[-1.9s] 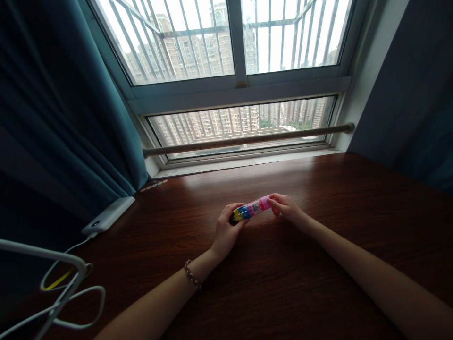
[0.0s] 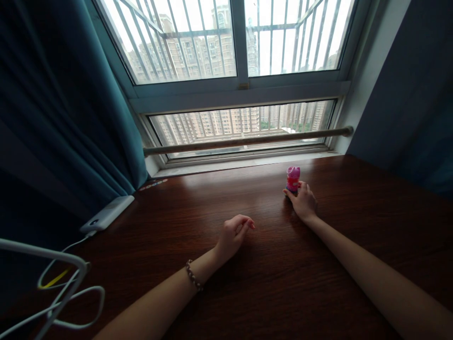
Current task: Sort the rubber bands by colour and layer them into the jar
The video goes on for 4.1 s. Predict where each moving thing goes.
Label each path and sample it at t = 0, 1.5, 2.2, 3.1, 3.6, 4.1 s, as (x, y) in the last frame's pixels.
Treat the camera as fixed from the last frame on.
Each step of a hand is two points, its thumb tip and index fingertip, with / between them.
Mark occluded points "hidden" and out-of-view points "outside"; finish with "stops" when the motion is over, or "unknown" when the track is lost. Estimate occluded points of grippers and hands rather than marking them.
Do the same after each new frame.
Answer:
left hand: (251, 222)/(254, 228) (273, 284)/(281, 269) stops
right hand: (286, 190)/(297, 184) (249, 311)/(234, 279) (248, 309)/(235, 278) stops

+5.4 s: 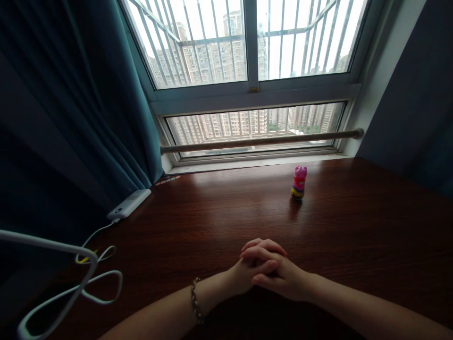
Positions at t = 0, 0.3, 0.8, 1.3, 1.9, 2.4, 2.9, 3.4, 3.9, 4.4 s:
left hand: (278, 266)/(285, 256) (278, 266)/(285, 256) (277, 265)/(285, 256) (277, 266)/(285, 257) (277, 265)/(285, 256) (277, 266)/(285, 257) (277, 265)/(284, 257) (277, 266)/(285, 257) (276, 259)/(279, 234) (274, 256)/(277, 263)
right hand: (254, 284)/(243, 258) (254, 284)/(243, 259) (254, 284)/(243, 258) (254, 284)/(243, 258) (254, 284)/(243, 258) (254, 284)/(243, 258) (254, 284)/(243, 259) (254, 285)/(243, 259) (259, 269)/(253, 226) (289, 173)/(292, 161)

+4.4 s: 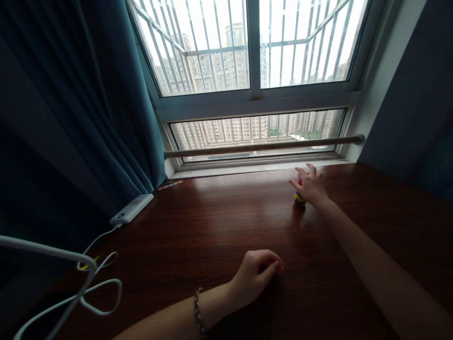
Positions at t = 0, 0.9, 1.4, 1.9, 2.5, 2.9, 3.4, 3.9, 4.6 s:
clear plastic jar of coloured rubber bands: (300, 194) (259, 226) (260, 223) (253, 219) stops
pink jar lid with loop: (301, 179) (275, 217) (276, 213) (268, 204) (271, 206) (273, 207) (274, 208) (280, 204) (276, 209)
left hand: (280, 264)/(283, 272) (256, 235)/(249, 229) (254, 228)/(253, 231) (245, 221)/(248, 227) (248, 222)/(249, 228) stops
right hand: (293, 179)/(296, 167) (266, 204)/(275, 220) (268, 200)/(267, 203) (271, 206)/(267, 204) (273, 204)/(268, 198) (277, 204)/(270, 198) (268, 211)/(264, 203) (273, 209)/(274, 203) (272, 215)/(272, 204)

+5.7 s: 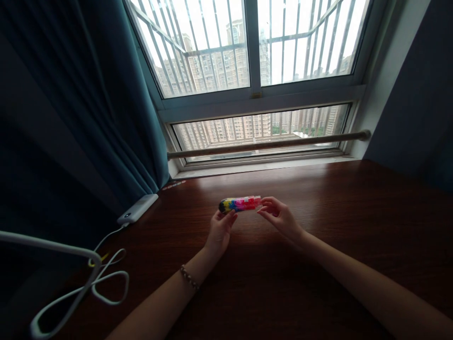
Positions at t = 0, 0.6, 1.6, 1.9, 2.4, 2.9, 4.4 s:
clear plastic jar of coloured rubber bands: (240, 204) (201, 202) (203, 202) (204, 202) (204, 203) (203, 205) (211, 201)
left hand: (234, 212)/(229, 207) (205, 198)/(210, 196) (203, 196)/(211, 199) (204, 198)/(210, 200) (205, 199)/(209, 201) (200, 199)/(205, 202) (215, 203)/(222, 199)
right hand: (261, 214)/(260, 203) (219, 210)/(217, 205) (211, 215)/(210, 215) (213, 214)/(215, 217) (216, 213)/(217, 215) (215, 217)/(216, 218) (216, 216)/(215, 203)

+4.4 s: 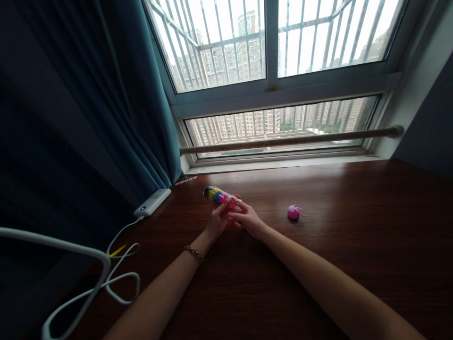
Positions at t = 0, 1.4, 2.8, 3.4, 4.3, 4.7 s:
clear plastic jar of coloured rubber bands: (223, 198) (215, 196) (219, 198) (221, 199) (206, 197) (218, 197)
left hand: (228, 200)/(234, 196) (221, 199)/(215, 194) (218, 196)/(224, 196) (221, 198)/(224, 199) (206, 195)/(208, 195) (222, 198)/(226, 196)
right hand: (229, 215)/(228, 200) (232, 211)/(233, 212) (228, 216)/(227, 199) (232, 216)/(228, 209) (232, 215)/(230, 210) (227, 219)/(228, 200)

